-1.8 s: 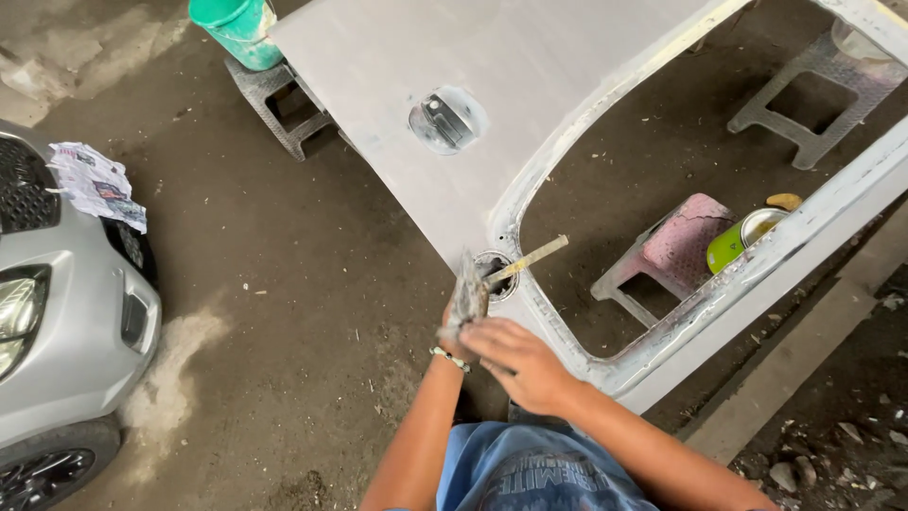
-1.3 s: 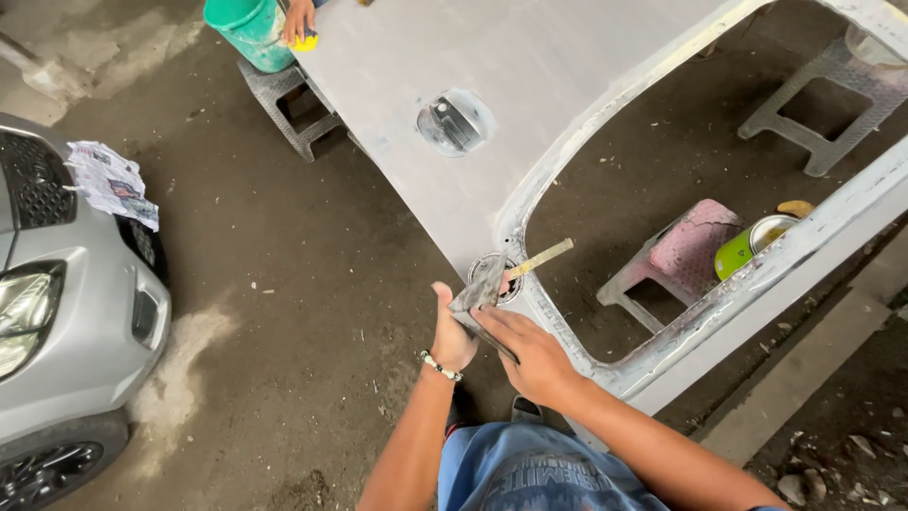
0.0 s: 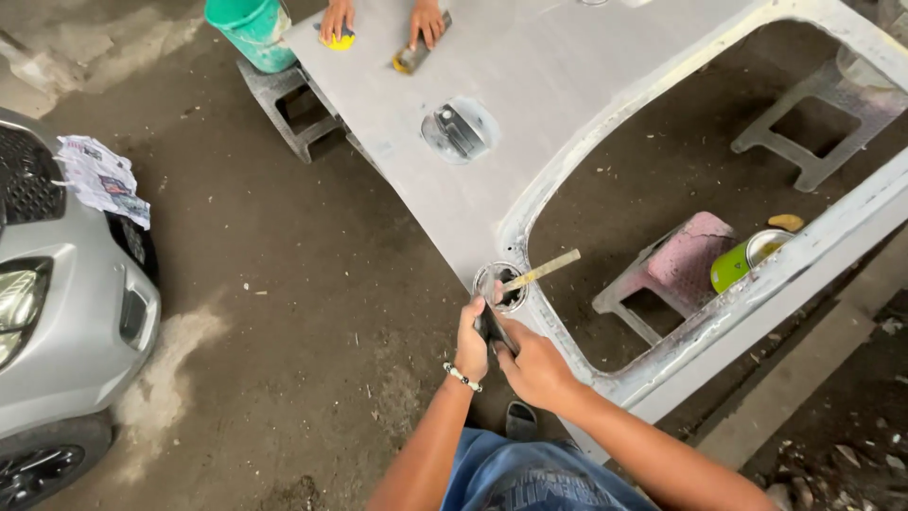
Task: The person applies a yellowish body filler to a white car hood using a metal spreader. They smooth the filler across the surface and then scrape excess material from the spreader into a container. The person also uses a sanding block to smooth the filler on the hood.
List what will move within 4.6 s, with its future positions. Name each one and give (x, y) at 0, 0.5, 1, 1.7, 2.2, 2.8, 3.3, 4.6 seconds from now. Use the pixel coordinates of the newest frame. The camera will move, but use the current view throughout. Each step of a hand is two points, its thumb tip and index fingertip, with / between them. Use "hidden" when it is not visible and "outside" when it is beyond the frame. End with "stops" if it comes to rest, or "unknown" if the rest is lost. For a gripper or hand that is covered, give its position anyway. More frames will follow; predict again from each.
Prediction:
metal spreader blade: (485, 315) (481, 314) (459, 317) (441, 330) (436, 320) (434, 321) (433, 310) (416, 300)
metal spreader blade: (501, 329) (499, 303) (467, 317) (436, 354) (436, 346) (430, 350) (439, 332) (414, 320)
left hand: (476, 302)/(496, 285) (474, 314)/(492, 288) (453, 310)/(477, 289) (437, 320)/(464, 298) (429, 312)/(458, 289) (426, 316)/(460, 290) (426, 317)/(455, 283) (397, 298)/(441, 279)
right hand: (506, 342)/(497, 300) (501, 328)/(504, 299) (461, 341)/(472, 298) (418, 380)/(437, 337) (427, 366)/(440, 331) (422, 375)/(432, 334) (435, 361)/(439, 316) (423, 346)/(412, 292)

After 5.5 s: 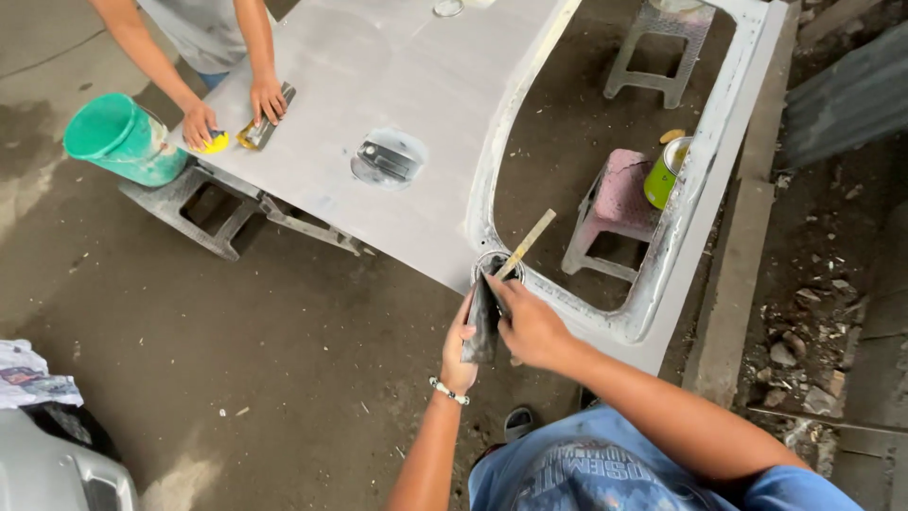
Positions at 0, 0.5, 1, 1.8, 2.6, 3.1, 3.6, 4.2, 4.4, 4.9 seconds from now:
metal spreader blade: (478, 324) (480, 338) (453, 414) (453, 414) (458, 409) (497, 434) (474, 442) (410, 465) (428, 493) (415, 509)
metal spreader blade: (498, 301) (490, 342) (499, 324) (429, 419) (459, 431) (448, 443) (420, 462) outside outside outside
left hand: (467, 326)/(480, 289) (474, 326)/(482, 300) (458, 315)/(465, 291) (422, 429)/(425, 428) (442, 439)/(451, 439) (433, 438)/(444, 441) (429, 453)/(408, 462) outside/(365, 491) outside/(367, 485) outside/(373, 490)
right hand: (507, 330)/(484, 280) (497, 361)/(485, 317) (502, 342)/(502, 310) (424, 396)/(427, 399) (433, 401)/(415, 392) (468, 430)/(467, 422) unknown

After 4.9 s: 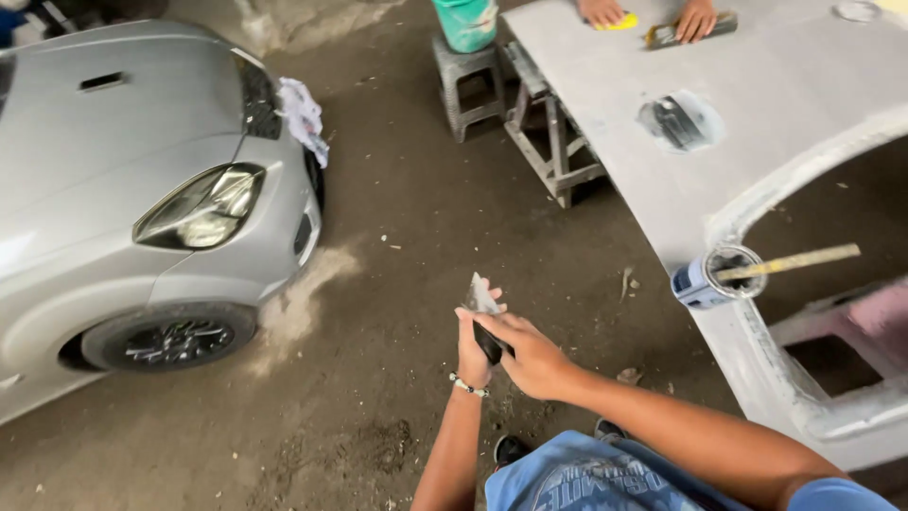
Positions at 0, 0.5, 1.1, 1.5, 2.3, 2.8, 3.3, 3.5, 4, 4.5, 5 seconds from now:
metal spreader blade: (495, 338) (514, 329) (555, 318) (627, 340) (691, 329) (701, 335) (694, 338) (708, 327) (705, 331) (690, 334) (703, 317)
metal spreader blade: (482, 305) (496, 340) (550, 332) (650, 348) (736, 340) (741, 338) (733, 333) (744, 328) (739, 333) (717, 336) (688, 321)
left hand: (469, 306)/(496, 291) (500, 347)/(509, 291) (549, 351)/(561, 288) (656, 366)/(669, 303) (733, 366)/(747, 302) (732, 364)/(753, 303) (740, 351)/(758, 292) (737, 354)/(758, 293) (736, 358)/(754, 295) (723, 346)/(737, 294) (680, 298)/(683, 276)
right hand: (513, 340)/(481, 299) (521, 343)/(502, 290) (581, 341)/(577, 281) (692, 371)/(692, 312) (756, 357)/(773, 302) (768, 363)/(790, 302) (777, 364)/(799, 298) (770, 357)/(794, 296) (765, 357)/(784, 296) (760, 357)/(773, 292) (756, 319)/(743, 303)

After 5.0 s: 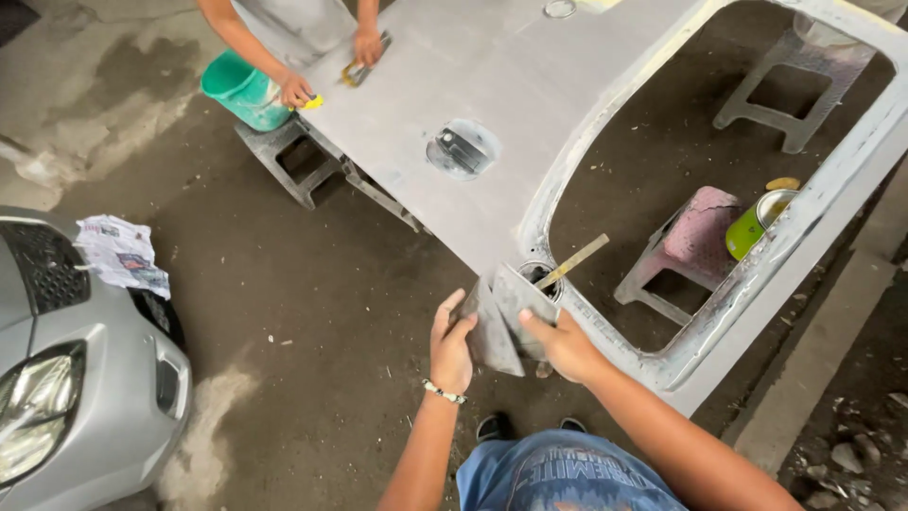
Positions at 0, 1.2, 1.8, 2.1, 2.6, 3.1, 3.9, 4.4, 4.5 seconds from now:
metal spreader blade: (524, 305) (418, 342) (420, 330) (427, 330) (428, 328) (423, 339) (424, 351) (415, 342) (417, 333)
metal spreader blade: (488, 332) (419, 372) (418, 369) (424, 366) (428, 367) (417, 365) (398, 361) stops
left hand: (471, 317)/(470, 293) (413, 352)/(440, 303) (417, 355)/(437, 304) (418, 359)/(435, 306) (419, 359)/(437, 305) (404, 351)/(433, 304) (386, 343)/(426, 304) stops
right hand: (524, 313)/(517, 298) (435, 361)/(405, 318) (435, 356)/(413, 308) (439, 354)/(422, 300) (440, 353)/(420, 303) (444, 363)/(416, 318) (455, 374)/(411, 329) (441, 363)/(406, 314) (438, 358)/(408, 309)

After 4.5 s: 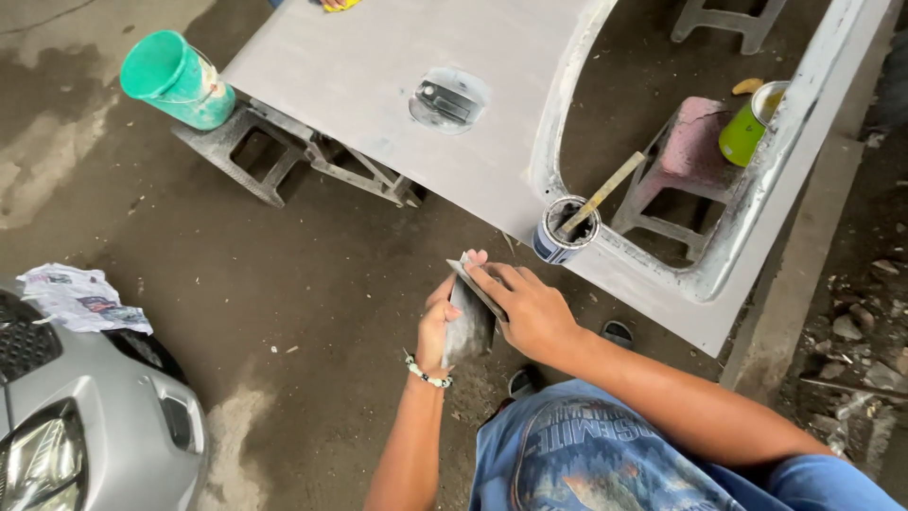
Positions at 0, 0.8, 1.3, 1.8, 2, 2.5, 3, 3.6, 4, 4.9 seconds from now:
metal spreader blade: (480, 290) (487, 289) (482, 306) (496, 269) (532, 247) (534, 286) (508, 238) (475, 276) (474, 300) (476, 291)
metal spreader blade: (467, 324) (472, 326) (476, 324) (489, 327) (503, 309) (479, 279) (526, 305) (443, 262) (428, 253) (447, 266)
left hand: (454, 309)/(475, 258) (462, 305)/(481, 254) (467, 302)/(481, 250) (484, 311)/(499, 261) (481, 306)/(480, 251) (460, 286)/(457, 289) (485, 302)/(526, 295) (377, 293)/(444, 225) (393, 254)/(433, 213) (430, 277)/(452, 235)
right hand: (506, 312)/(468, 265) (511, 314)/(477, 265) (511, 316)/(474, 272) (510, 289)/(488, 249) (530, 262)/(526, 237) (532, 280)/(525, 271) (524, 252)/(521, 238) (500, 296)/(471, 263) (499, 322)/(463, 280) (500, 313)/(465, 267)

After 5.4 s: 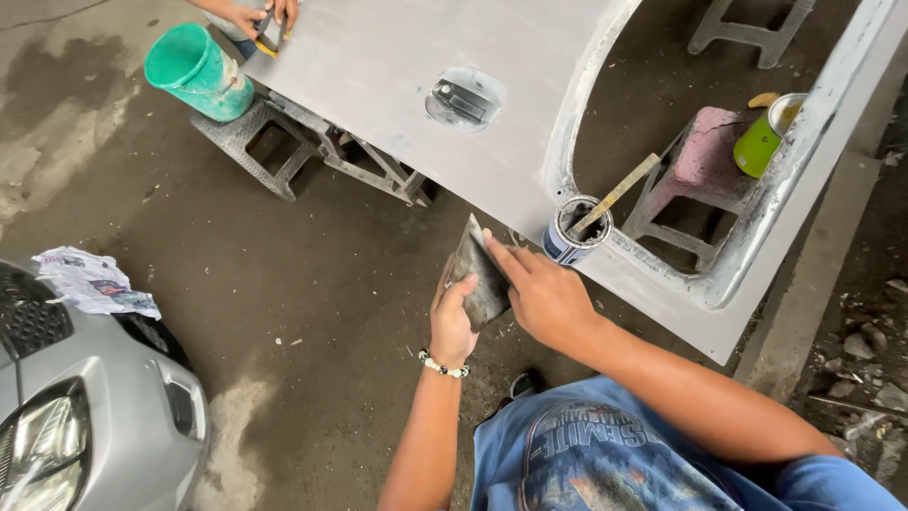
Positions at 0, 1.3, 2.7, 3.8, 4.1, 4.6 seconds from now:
metal spreader blade: (494, 261) (541, 329) (627, 371) (641, 369) (647, 374) (647, 376)
metal spreader blade: (475, 277) (499, 354) (600, 413) (624, 416) (620, 412) (609, 411)
left hand: (467, 279)/(473, 244) (479, 349)/(513, 284) (590, 424)/(613, 326) (617, 451)/(634, 330) (613, 449)/(626, 332) (610, 452)/(622, 332)
right hand: (513, 298)/(488, 242) (538, 371)/(524, 296) (617, 406)/(630, 340) (630, 402)/(636, 346) (639, 402)/(644, 350) (632, 400)/(632, 348)

